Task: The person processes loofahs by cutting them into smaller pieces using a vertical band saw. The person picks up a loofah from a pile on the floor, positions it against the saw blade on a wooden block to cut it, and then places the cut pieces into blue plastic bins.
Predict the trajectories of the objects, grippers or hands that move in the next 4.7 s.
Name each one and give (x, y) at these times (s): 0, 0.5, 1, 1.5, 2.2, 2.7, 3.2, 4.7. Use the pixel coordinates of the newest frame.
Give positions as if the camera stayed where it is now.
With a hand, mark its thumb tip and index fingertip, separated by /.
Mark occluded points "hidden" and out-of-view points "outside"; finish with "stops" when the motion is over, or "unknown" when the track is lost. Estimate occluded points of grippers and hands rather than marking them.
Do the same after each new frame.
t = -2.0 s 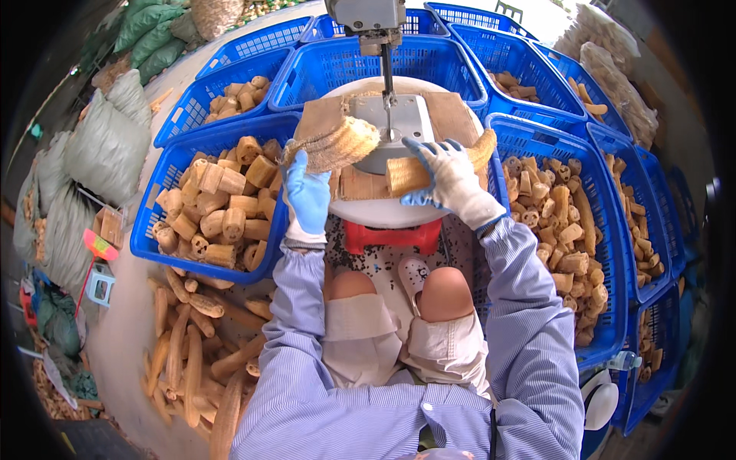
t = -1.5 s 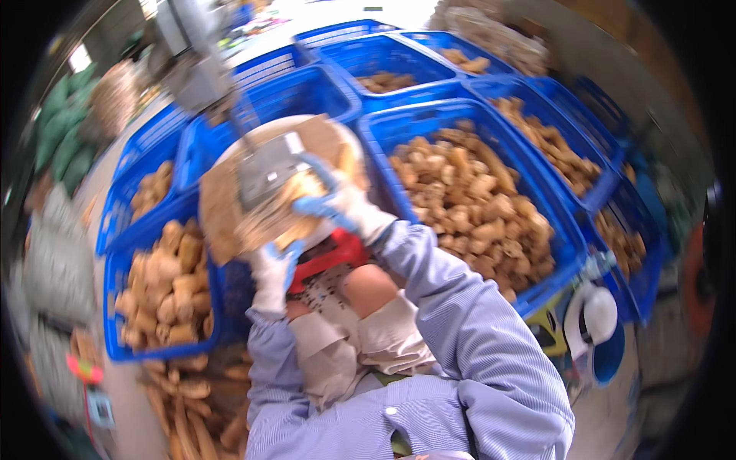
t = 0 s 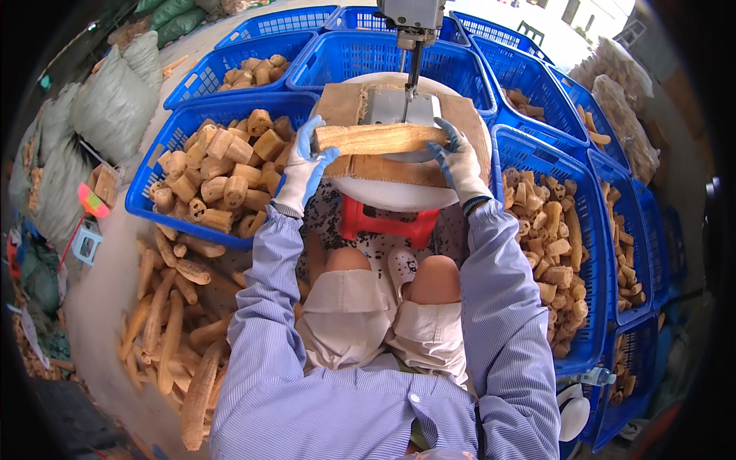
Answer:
long curved pale loofah: (379, 139) (374, 129) (375, 120) (364, 111) (348, 53) hidden hidden hidden
plump yellow loofah: hidden hidden hidden hidden hidden (283, 279) (284, 273) (410, 176)
left hand: (339, 150)/(320, 118) (331, 135)/(319, 111) (333, 114)/(325, 99) (334, 103)/(325, 91) (295, 90)/(258, 78) (298, 300)/(289, 298) (318, 279)/(317, 274) (360, 185)/(346, 150)
right hand: (427, 146)/(436, 125) (418, 135)/(426, 119) (419, 123)/(429, 116) (421, 112)/(430, 106) (518, 215)/(525, 204) (561, 255)/(570, 252) (520, 254)/(530, 243) (488, 194)/(493, 190)

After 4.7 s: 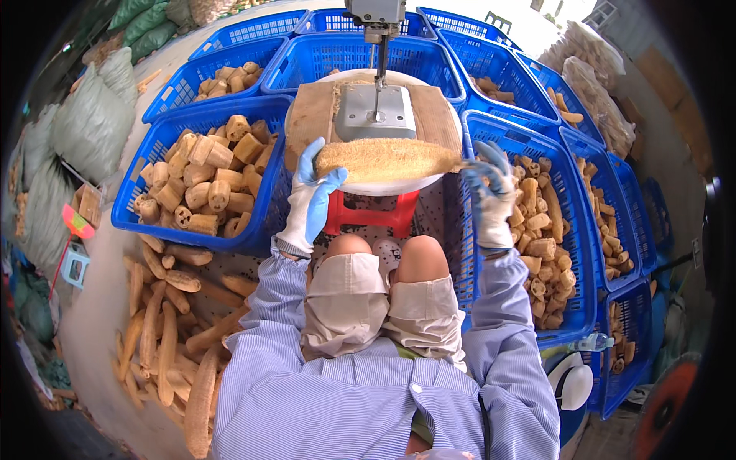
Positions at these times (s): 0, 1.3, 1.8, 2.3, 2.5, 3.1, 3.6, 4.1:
plump yellow loofah: (389, 160) (408, 122) (402, 104) (515, 152) (532, 178) (384, 139) (350, 124) (348, 116)
left hand: (343, 171)/(327, 141) (376, 127)/(372, 113) (369, 104)/(363, 99) (476, 182)/(469, 162) (505, 208)/(500, 192) (348, 141)/(344, 119) (315, 116)/(310, 111) (314, 102)/(315, 106)
right hand: (465, 172)/(468, 167) (403, 138)/(401, 102) (397, 115)/(406, 91) (518, 161)/(502, 125) (522, 203)/(529, 151) (433, 155)/(433, 125) (392, 132)/(398, 121) (390, 114)/(397, 116)

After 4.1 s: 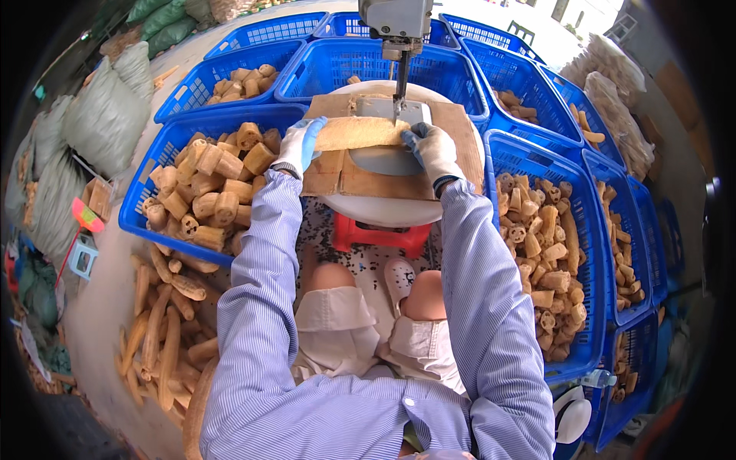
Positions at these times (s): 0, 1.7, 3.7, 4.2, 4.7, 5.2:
slender tan loofah: hidden (311, 278) (431, 152) (430, 133) (444, 161) (392, 170)
left hand: (322, 118)/(324, 122) (325, 312)/(323, 308) (387, 155)/(383, 140) (385, 130)/(380, 124) (324, 144)/(335, 132) (344, 188)/(339, 149)
right hand: (403, 133)/(411, 134) (553, 263)/(558, 261) (430, 169)/(430, 137) (426, 148)/(431, 120) (434, 180)/(436, 136) (437, 195)/(444, 151)

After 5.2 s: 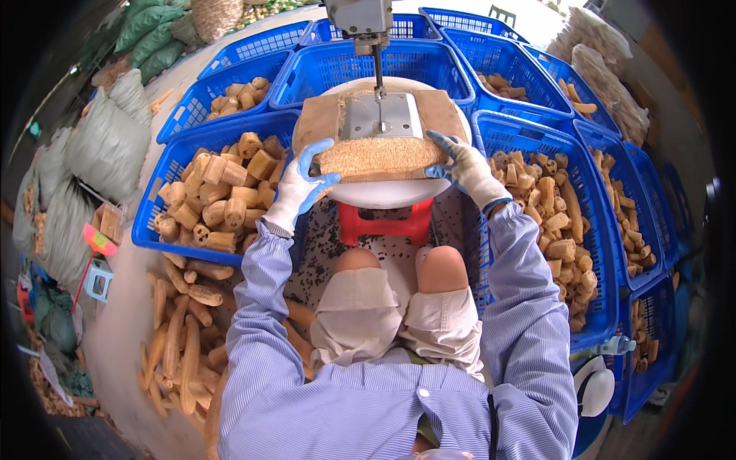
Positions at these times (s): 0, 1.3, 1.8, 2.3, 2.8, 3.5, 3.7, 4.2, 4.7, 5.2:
slender tan loofah: (382, 158) (345, 124) (279, 125) (311, 68) hidden hidden hidden hidden hidden hidden
large thick loofah: (274, 309) (274, 309) (274, 309) (274, 309) (274, 309) (281, 306) (278, 301) (279, 262) (409, 165) (417, 136)
short tan loofah end piece: hidden (300, 157) (262, 182) hidden hidden hidden hidden hidden hidden hidden
small loofah tip: hidden hidden (435, 133) (443, 166) (449, 172) hidden hidden hidden hidden hidden
left hand: (339, 178)/(331, 143) (302, 129)/(304, 123) (249, 155)/(233, 145) (276, 82)/(242, 79) (393, 203)/(355, 169) (324, 313)/(322, 307) (316, 306)/(311, 300) (326, 354)/(337, 317) (350, 212)/(317, 182) (371, 151)/(362, 122)
right hand: (428, 176)/(430, 134) (393, 127)/(403, 113) (435, 144)/(439, 134) (443, 179)/(451, 161) (468, 179)/(449, 166) (573, 221)/(575, 222) (555, 226)/(555, 220) (297, 233)/(296, 237) (422, 188)/(401, 140) (404, 158)/(398, 116)

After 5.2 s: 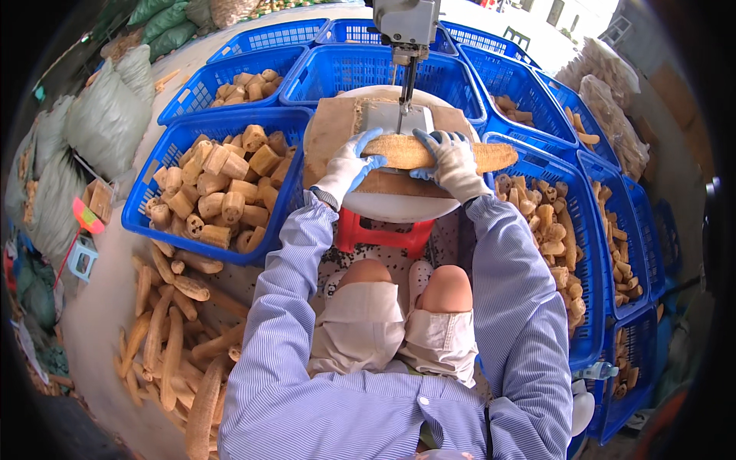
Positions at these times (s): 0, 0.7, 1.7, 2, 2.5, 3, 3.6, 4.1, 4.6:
large thick loofah: (435, 153) (435, 140) (560, 174) (559, 222) (433, 158) (414, 147) (416, 136) (418, 122) (427, 174)
left hand: (386, 162)/(380, 130) (387, 144)/(381, 118) (476, 199)/(477, 188) (483, 194)/(488, 185) (381, 161)/(380, 135) (371, 157)/(364, 122) (370, 135)/(373, 120) (370, 112)/(367, 112) (374, 179)/(343, 136)
right hand: (417, 172)/(417, 130) (420, 160)/(419, 119) (521, 188)/(533, 136) (513, 230)/(506, 200) (434, 177)/(433, 137) (425, 166)/(423, 130) (422, 157)/(427, 123) (417, 136)/(428, 116) (417, 201)/(422, 150)

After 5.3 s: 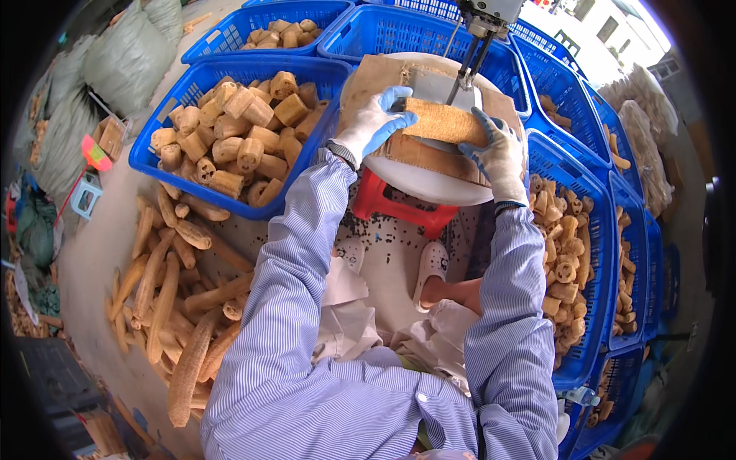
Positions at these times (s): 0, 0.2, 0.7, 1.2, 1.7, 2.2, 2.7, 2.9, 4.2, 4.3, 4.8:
large thick loofah: (446, 124) (446, 122) (444, 112) (448, 105) (461, 102) (458, 154) (438, 123) (433, 122) (422, 86) (386, 78) (252, 159)
left hand: (417, 119)/(413, 95) (415, 118)/(411, 92) (407, 97)/(409, 90) (423, 74)/(411, 78) (408, 63)/(396, 73) (444, 142)/(433, 110) (426, 117)/(416, 95) (421, 116)/(410, 96) (412, 73)/(408, 72) (362, 69)/(375, 69) (233, 168)/(254, 169)
right hand: (465, 147)/(475, 111) (463, 147)/(473, 110) (458, 130)/(474, 102) (473, 115)/(467, 110) (475, 93)/(473, 99) (464, 152)/(460, 137) (457, 134)/(460, 117) (452, 133)/(455, 116) (459, 103)/(465, 96) (468, 104)/(470, 97) (570, 206)/(556, 198)

